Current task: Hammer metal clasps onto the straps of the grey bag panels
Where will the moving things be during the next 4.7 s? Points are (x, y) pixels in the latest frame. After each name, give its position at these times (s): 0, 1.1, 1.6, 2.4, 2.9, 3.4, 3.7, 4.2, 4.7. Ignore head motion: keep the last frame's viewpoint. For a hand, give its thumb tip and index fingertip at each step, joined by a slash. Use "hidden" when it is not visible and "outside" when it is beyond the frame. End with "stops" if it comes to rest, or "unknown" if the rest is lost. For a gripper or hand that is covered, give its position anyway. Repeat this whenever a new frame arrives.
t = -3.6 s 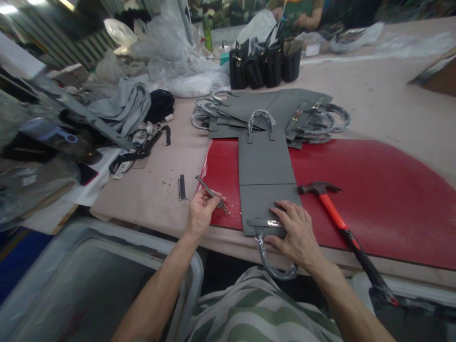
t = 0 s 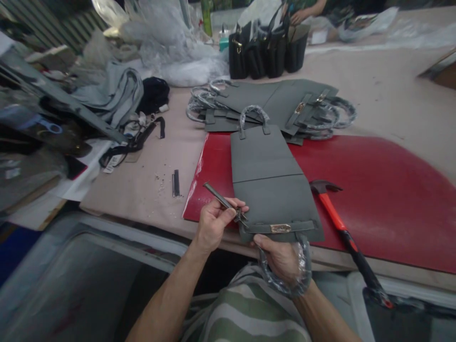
grey bag panel with wrapped handles: (269, 178) (262, 180) (263, 179) (265, 179) (263, 179) (263, 178) (261, 172) stops
silver two-pronged metal punch: (223, 200) (226, 202) (225, 200) (224, 198) (224, 204) (229, 203) (236, 192) (243, 206) (245, 213)

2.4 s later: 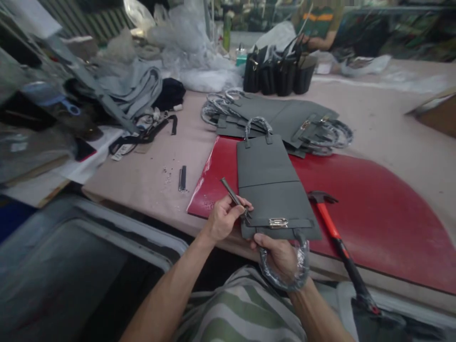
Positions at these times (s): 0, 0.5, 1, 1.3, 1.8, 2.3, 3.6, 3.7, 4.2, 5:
grey bag panel with wrapped handles: (270, 183) (268, 183) (268, 183) (267, 177) (267, 180) (265, 180) (265, 180) (265, 180) (265, 180) (256, 191)
claw hammer with red and black handle: (335, 237) (335, 237) (335, 237) (335, 237) (335, 237) (335, 237) (328, 243) (340, 249) (355, 234) (364, 247)
silver two-pronged metal punch: (234, 195) (234, 200) (239, 199) (244, 191) (248, 206) (250, 212) (252, 216) (254, 214) (254, 217) (253, 208)
left hand: (245, 205)/(245, 204) (247, 210)/(246, 209) (248, 212)/(251, 210) (248, 206)/(254, 202) (250, 216)/(256, 212) (252, 219)/(256, 216) (253, 220)/(258, 216) (253, 220)/(258, 216) (253, 222)/(259, 219) (261, 217)/(262, 216)
right hand: (254, 234)/(252, 238) (258, 238)/(255, 237) (257, 231)/(253, 234) (260, 220)/(253, 225) (261, 236)/(255, 235) (312, 258)/(310, 263) (333, 251)/(340, 256) (329, 249)/(338, 255) (332, 233)/(331, 235) (272, 258)/(264, 255)

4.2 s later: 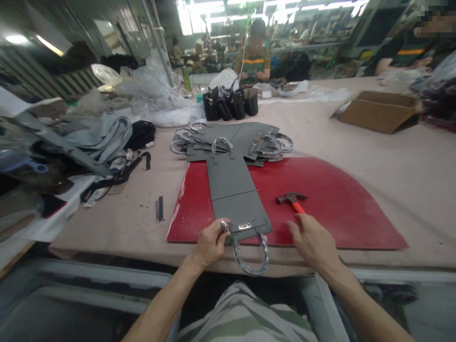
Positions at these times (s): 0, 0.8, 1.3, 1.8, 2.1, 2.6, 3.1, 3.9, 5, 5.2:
grey bag panel with wrapped handles: (234, 192) (227, 204) (228, 203) (226, 204) (225, 203) (225, 202) (224, 201) (224, 200) (220, 196) (220, 196)
claw hammer with red and black handle: (305, 220) (312, 229) (312, 229) (312, 229) (312, 229) (312, 229) (312, 229) (312, 229) (314, 229) (312, 234)
silver two-pronged metal punch: (225, 228) (222, 219) (227, 218) (222, 216) (224, 217) (226, 213) (228, 215) (231, 216) (243, 220) (243, 221)
left hand: (226, 233)/(230, 228) (229, 226)/(231, 224) (238, 227)/(241, 225) (232, 227)/(234, 226) (235, 229)/(237, 228) (236, 226)/(238, 226) (237, 226)/(239, 225) (237, 226)/(241, 223) (243, 228)/(246, 224) (243, 228)/(247, 224)
right hand: (290, 224)/(291, 227) (243, 260)/(240, 262) (244, 251)/(242, 244) (241, 252)/(238, 250) (240, 251)/(238, 251) (241, 248)/(239, 247) (241, 248)/(243, 253) (243, 242)/(245, 249) (308, 231)/(310, 229) (310, 235)/(315, 238)

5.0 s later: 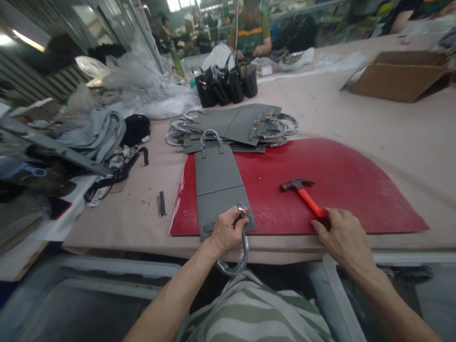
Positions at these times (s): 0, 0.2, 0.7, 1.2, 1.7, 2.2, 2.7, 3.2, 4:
claw hammer with red and black handle: (322, 216) (320, 220) (327, 226) (313, 217) (306, 211) (306, 215) stops
silver two-pronged metal punch: (243, 212) (243, 213) (242, 212) (243, 216) (243, 213) (211, 196) (143, 201) (140, 209) (140, 209)
left hand: (245, 219)/(248, 214) (246, 219)/(249, 214) (246, 219)/(250, 215) (246, 220)/(249, 217) (246, 220)/(250, 216) (219, 198)/(223, 200) (146, 207)/(147, 212) (216, 228)/(215, 228) (201, 235)/(212, 236)
right hand: (315, 218)/(318, 215) (318, 221)/(323, 225) (307, 225)/(318, 236) unknown

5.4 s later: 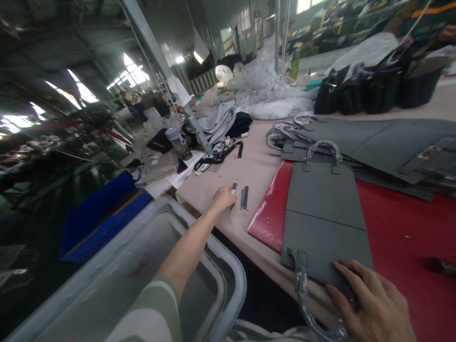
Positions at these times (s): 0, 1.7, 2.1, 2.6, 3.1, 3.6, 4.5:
flat black punch tool: (246, 197) (245, 201) (271, 217) (301, 242) (303, 249) (303, 247) (300, 239)
left hand: (233, 196)/(231, 196) (246, 203)/(242, 206) (280, 225)/(270, 219) (310, 254)/(307, 244) (310, 260)/(312, 254) (311, 257)/(311, 252) (311, 249)/(302, 239)

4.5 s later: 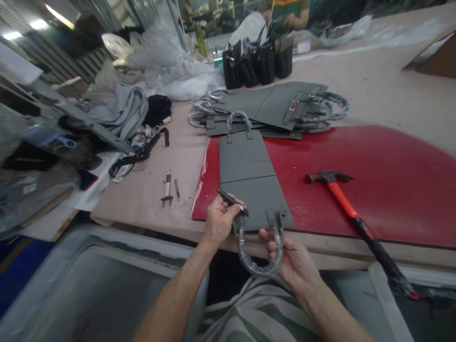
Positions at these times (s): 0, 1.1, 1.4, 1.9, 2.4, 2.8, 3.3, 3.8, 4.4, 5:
flat black punch tool: (232, 200) (229, 206) (228, 205) (229, 207) (231, 208) (231, 201) (235, 210) (230, 207) (234, 206) (238, 201)
left hand: (241, 204)/(234, 200) (238, 211)/(230, 204) (238, 209)/(230, 204) (239, 214)/(232, 207) (239, 217)/(237, 210) (238, 210)/(236, 203) (240, 215)/(241, 210) (239, 212)/(235, 207) (242, 213)/(241, 207) (244, 208)/(245, 204)

